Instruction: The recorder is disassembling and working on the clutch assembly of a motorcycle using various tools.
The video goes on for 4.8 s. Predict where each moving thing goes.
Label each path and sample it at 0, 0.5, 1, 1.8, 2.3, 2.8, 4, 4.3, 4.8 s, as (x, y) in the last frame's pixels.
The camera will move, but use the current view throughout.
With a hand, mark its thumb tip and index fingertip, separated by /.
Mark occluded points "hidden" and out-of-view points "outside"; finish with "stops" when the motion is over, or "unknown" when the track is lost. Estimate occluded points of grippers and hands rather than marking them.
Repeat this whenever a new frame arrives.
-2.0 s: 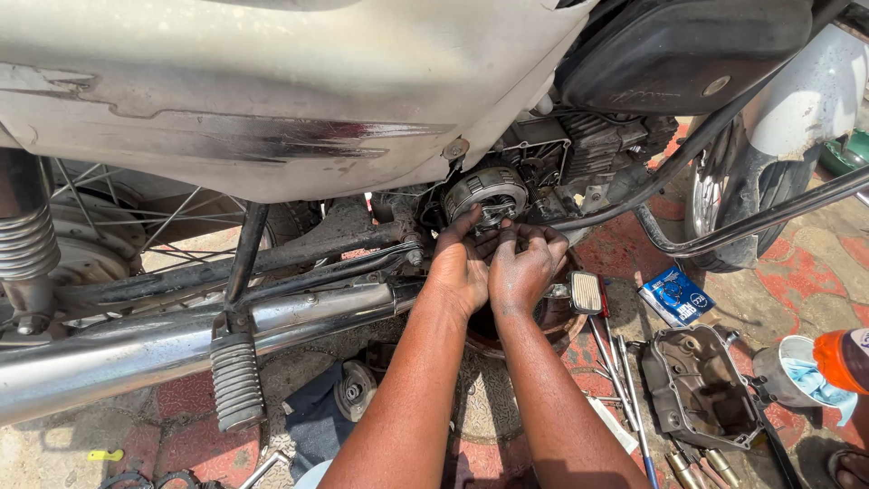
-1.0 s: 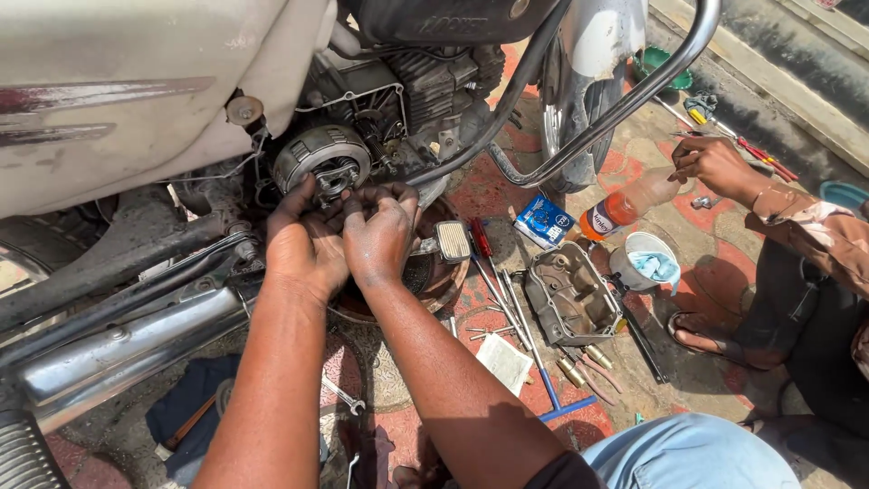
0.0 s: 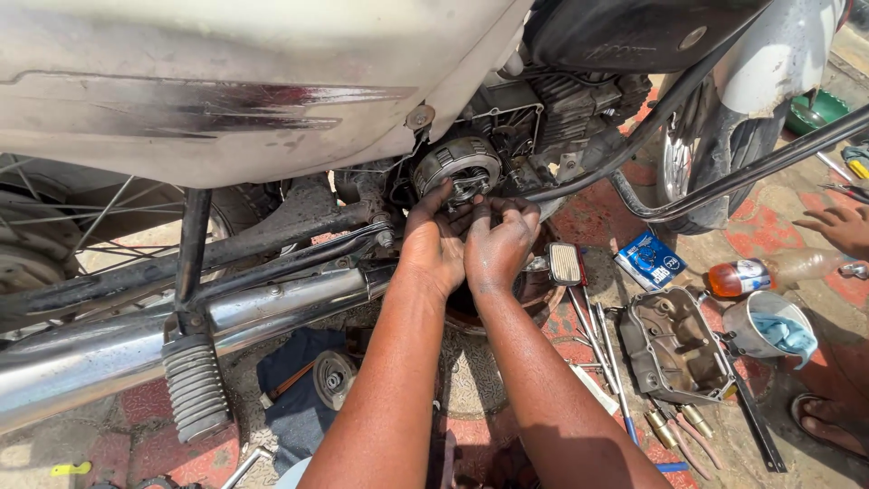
left hand: (445, 183)/(454, 184) (448, 183)/(462, 189) (445, 186)/(463, 194) (440, 182)/(462, 203) (438, 180)/(463, 202) (433, 193)/(467, 200) (439, 204)/(467, 209) (438, 206)/(466, 212) (435, 204)/(458, 210)
right hand: (476, 203)/(483, 213) (475, 208)/(482, 210) (473, 208)/(483, 209) (476, 203)/(474, 208) (472, 198)/(473, 203) (470, 203)/(470, 208) (481, 209)/(473, 208) (474, 212)/(477, 212) (454, 213)/(465, 209)

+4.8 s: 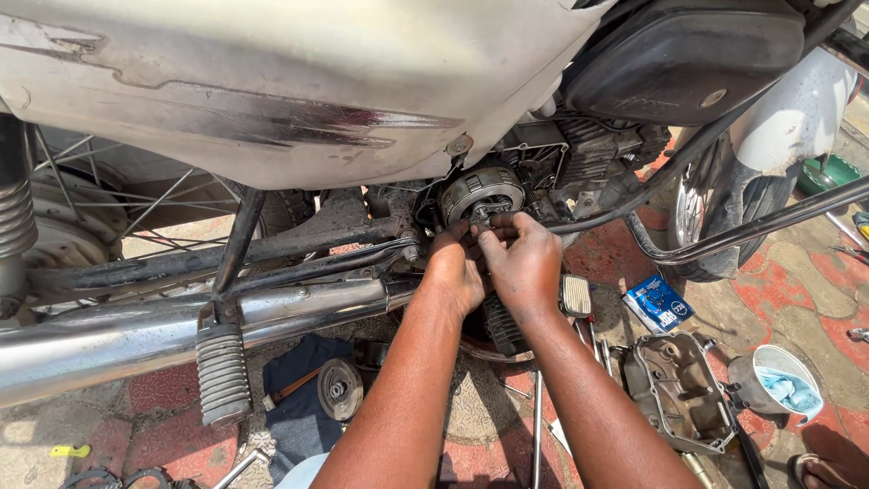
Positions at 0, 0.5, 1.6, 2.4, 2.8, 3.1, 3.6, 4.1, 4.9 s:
left hand: (462, 222)/(483, 230) (463, 217)/(482, 221) (474, 243)/(489, 243) (483, 233)/(484, 243) (486, 234)/(486, 247) (487, 238)/(491, 253) (489, 235)/(489, 249) (476, 235)/(482, 242) (488, 235)/(487, 246)
right hand: (482, 232)/(491, 229) (479, 218)/(487, 235) (510, 221)/(525, 226) (506, 219)/(521, 227) (515, 223)/(524, 227) (522, 229)/(536, 226) (515, 222)/(524, 227) (508, 221)/(517, 223) (508, 223)/(521, 215)

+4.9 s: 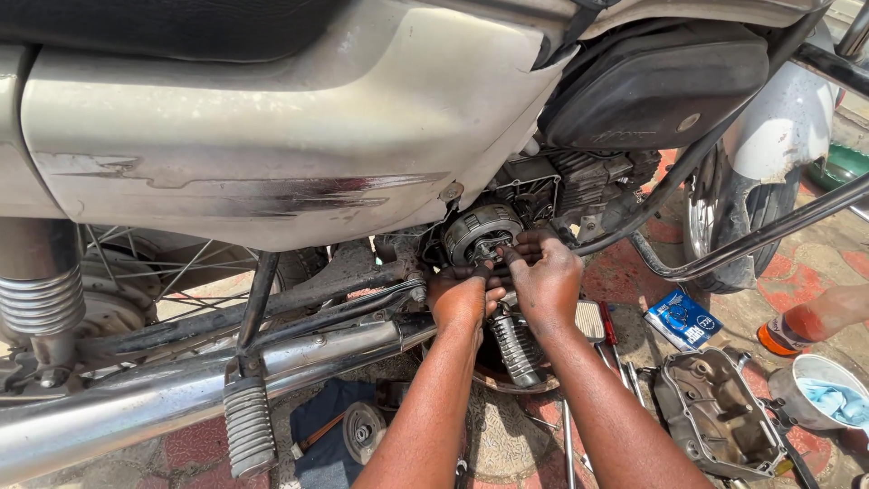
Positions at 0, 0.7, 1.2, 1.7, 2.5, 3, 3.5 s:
blue T-handle socket wrench: (637, 391) (637, 391) (637, 391) (643, 393) (667, 407) (641, 427) (555, 390)
left hand: (489, 262)/(489, 273) (476, 259)/(491, 270) (541, 290)/(532, 295) (559, 302)/(563, 284) (542, 297)/(541, 289) (566, 305)/(563, 297) (539, 265)/(556, 269)
right hand: (506, 250)/(518, 241) (508, 229)/(504, 255) (704, 320)/(707, 312) (623, 398)/(620, 380) (537, 488)/(534, 488) (650, 471)/(650, 488) outside/(611, 462)

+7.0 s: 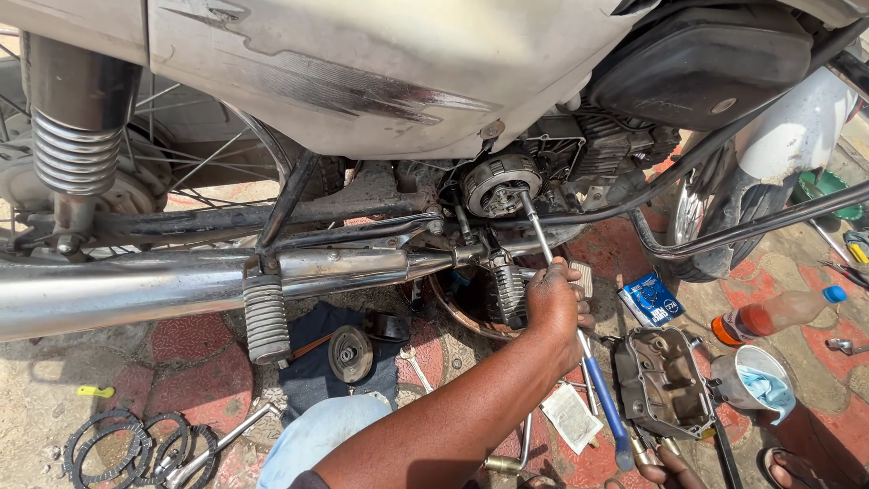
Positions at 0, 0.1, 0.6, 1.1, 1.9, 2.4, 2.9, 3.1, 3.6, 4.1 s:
blue T-handle socket wrench: (577, 326) (576, 326) (572, 328) (571, 317) (556, 330) (572, 332) (578, 323) (577, 327) (573, 345) (588, 377)
left hand: (555, 260)/(574, 277) (554, 260)/(572, 276) (537, 250)/(545, 259) (504, 190)/(512, 215) (508, 197)/(512, 220) (533, 254)/(567, 284) (542, 252)/(569, 280) (542, 255)/(571, 277) (577, 270)/(589, 288) (533, 233)/(533, 223)
right hand: (671, 443)/(650, 445) (665, 456)/(664, 437) (659, 430)/(607, 422) (660, 426)/(618, 414) (628, 436)/(585, 422) (633, 453)/(645, 442) (611, 461)/(657, 419) (628, 433)/(620, 411) (584, 454)/(583, 430) (607, 474)/(588, 449)

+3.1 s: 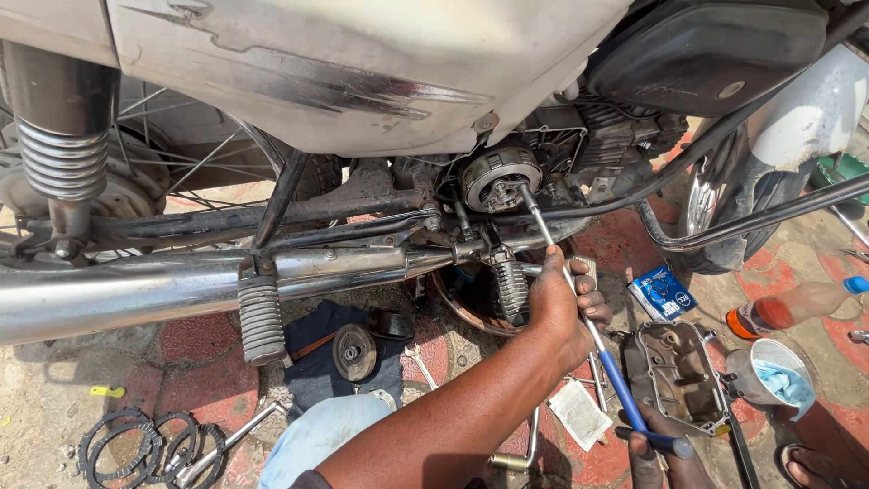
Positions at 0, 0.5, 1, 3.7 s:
blue T-handle socket wrench: (587, 321) (583, 339) (600, 371) (554, 337)
left hand: (548, 248)/(578, 269) (584, 262)/(597, 280) (538, 226)/(538, 216) (511, 222)/(510, 216)
right hand: (642, 428)/(634, 405) (596, 450)/(595, 426) (620, 470)/(601, 444) (579, 427)/(560, 405)

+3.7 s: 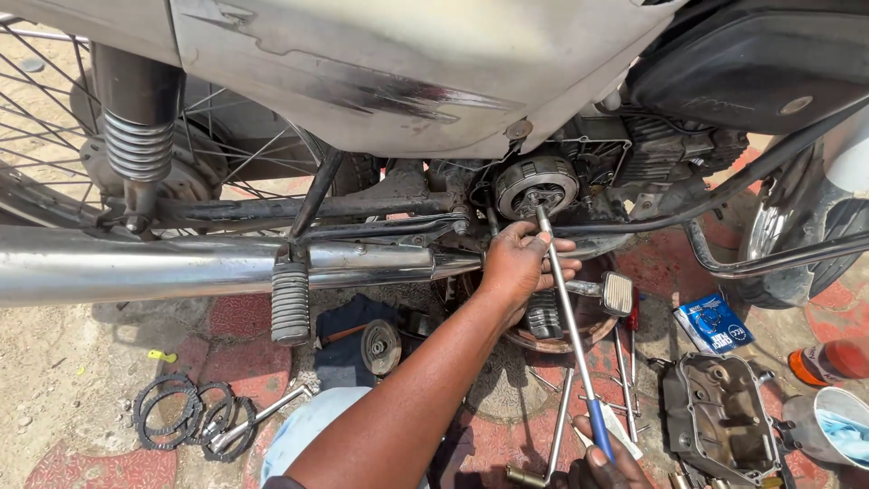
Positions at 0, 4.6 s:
left hand: (545, 231)/(544, 225) (514, 230)/(513, 211)
right hand: (597, 450)/(579, 425) (608, 448)/(593, 459)

